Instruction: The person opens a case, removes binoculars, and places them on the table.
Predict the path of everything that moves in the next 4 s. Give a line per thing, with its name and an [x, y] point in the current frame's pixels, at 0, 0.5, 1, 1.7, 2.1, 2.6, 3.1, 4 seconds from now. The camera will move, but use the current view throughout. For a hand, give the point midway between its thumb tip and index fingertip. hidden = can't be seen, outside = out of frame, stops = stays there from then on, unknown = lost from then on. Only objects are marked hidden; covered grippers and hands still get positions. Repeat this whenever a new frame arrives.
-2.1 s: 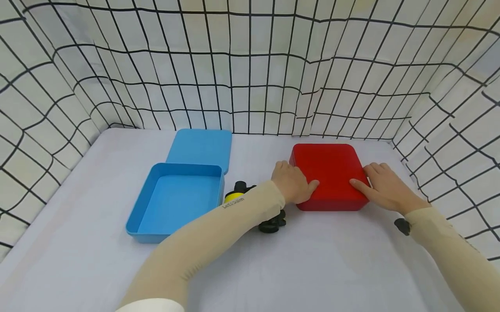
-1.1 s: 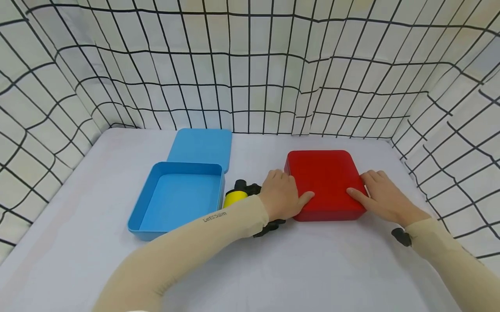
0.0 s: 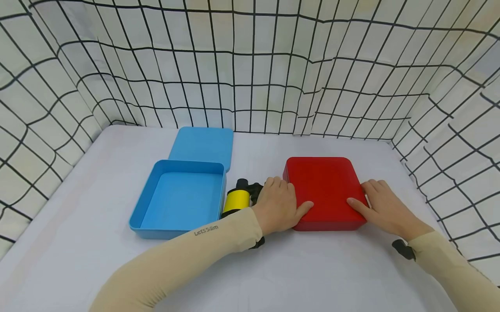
red case lid: [325, 187] [325, 191] [324, 197] stops
red case base: [328, 225] [328, 230] [327, 236] stops
left hand: [287, 204] [286, 208] [285, 213] [284, 212] [281, 198] [282, 187] [280, 179] [280, 184]
right hand: [342, 197] [343, 202] [343, 207] [344, 208] [348, 191] [345, 179] [341, 178] [343, 187]

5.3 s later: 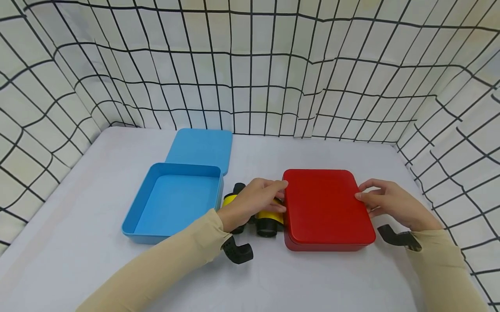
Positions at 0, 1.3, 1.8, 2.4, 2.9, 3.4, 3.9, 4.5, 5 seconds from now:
red case lid: [327, 205] [327, 204] [327, 203] [327, 201] [325, 199] [325, 195] [323, 191] [323, 185] [323, 181]
left hand: [277, 187] [278, 193] [278, 192] [277, 188] [274, 185] [273, 184] [273, 179] [273, 172] [274, 169]
right hand: [345, 194] [346, 194] [346, 192] [346, 191] [346, 188] [347, 186] [346, 182] [346, 177] [346, 172]

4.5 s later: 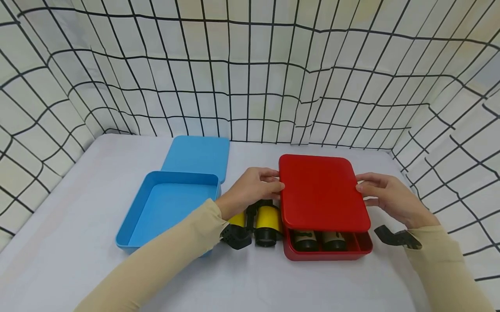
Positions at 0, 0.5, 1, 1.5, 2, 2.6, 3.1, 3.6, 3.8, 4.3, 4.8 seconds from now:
red case lid: [322, 192] [322, 188] [321, 182] [321, 177] [321, 169] [318, 163] [316, 159] [314, 157] [313, 155] [311, 154] [311, 152]
left hand: [272, 180] [273, 176] [273, 171] [273, 165] [274, 158] [272, 153] [272, 149] [270, 146] stops
right hand: [344, 183] [344, 179] [343, 175] [343, 169] [342, 161] [339, 154] [337, 151] [334, 148] [333, 148] [330, 145] [328, 146]

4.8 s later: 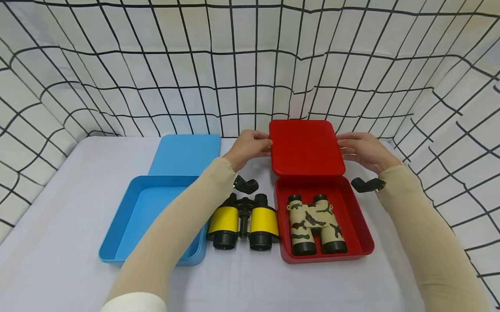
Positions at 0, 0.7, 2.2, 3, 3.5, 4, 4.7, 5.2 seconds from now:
red case lid: [306, 146] [306, 146] [302, 155] stops
left hand: [261, 140] [262, 139] [262, 143] [260, 139] [257, 135] [261, 140] [273, 162] [276, 183]
right hand: [325, 139] [324, 138] [319, 149] [321, 147] [323, 146] [329, 144] [333, 147] [335, 158]

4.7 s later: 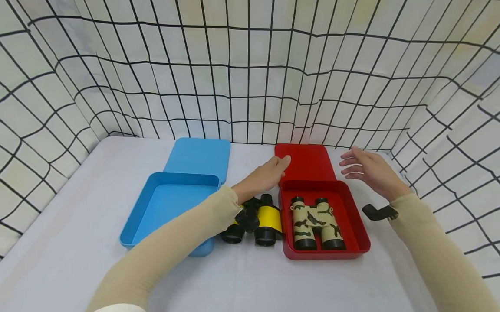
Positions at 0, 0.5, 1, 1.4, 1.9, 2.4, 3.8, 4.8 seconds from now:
left hand: [280, 164] [282, 183] [282, 199] [281, 202] [278, 204] [275, 207] stops
right hand: [335, 154] [336, 163] [336, 178] [329, 191] [321, 209] [316, 216] [315, 218] [294, 212]

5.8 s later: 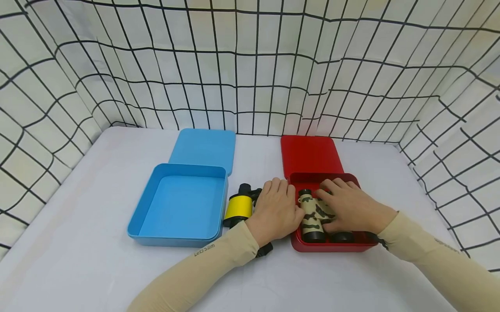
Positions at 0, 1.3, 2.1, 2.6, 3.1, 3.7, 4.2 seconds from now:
camouflage binoculars: [323, 213] [325, 213] [326, 213] [329, 212] [333, 210] [341, 206] [350, 203]
right hand: [309, 212] [309, 216] [310, 215] [313, 214] [316, 212] [324, 207] [334, 204]

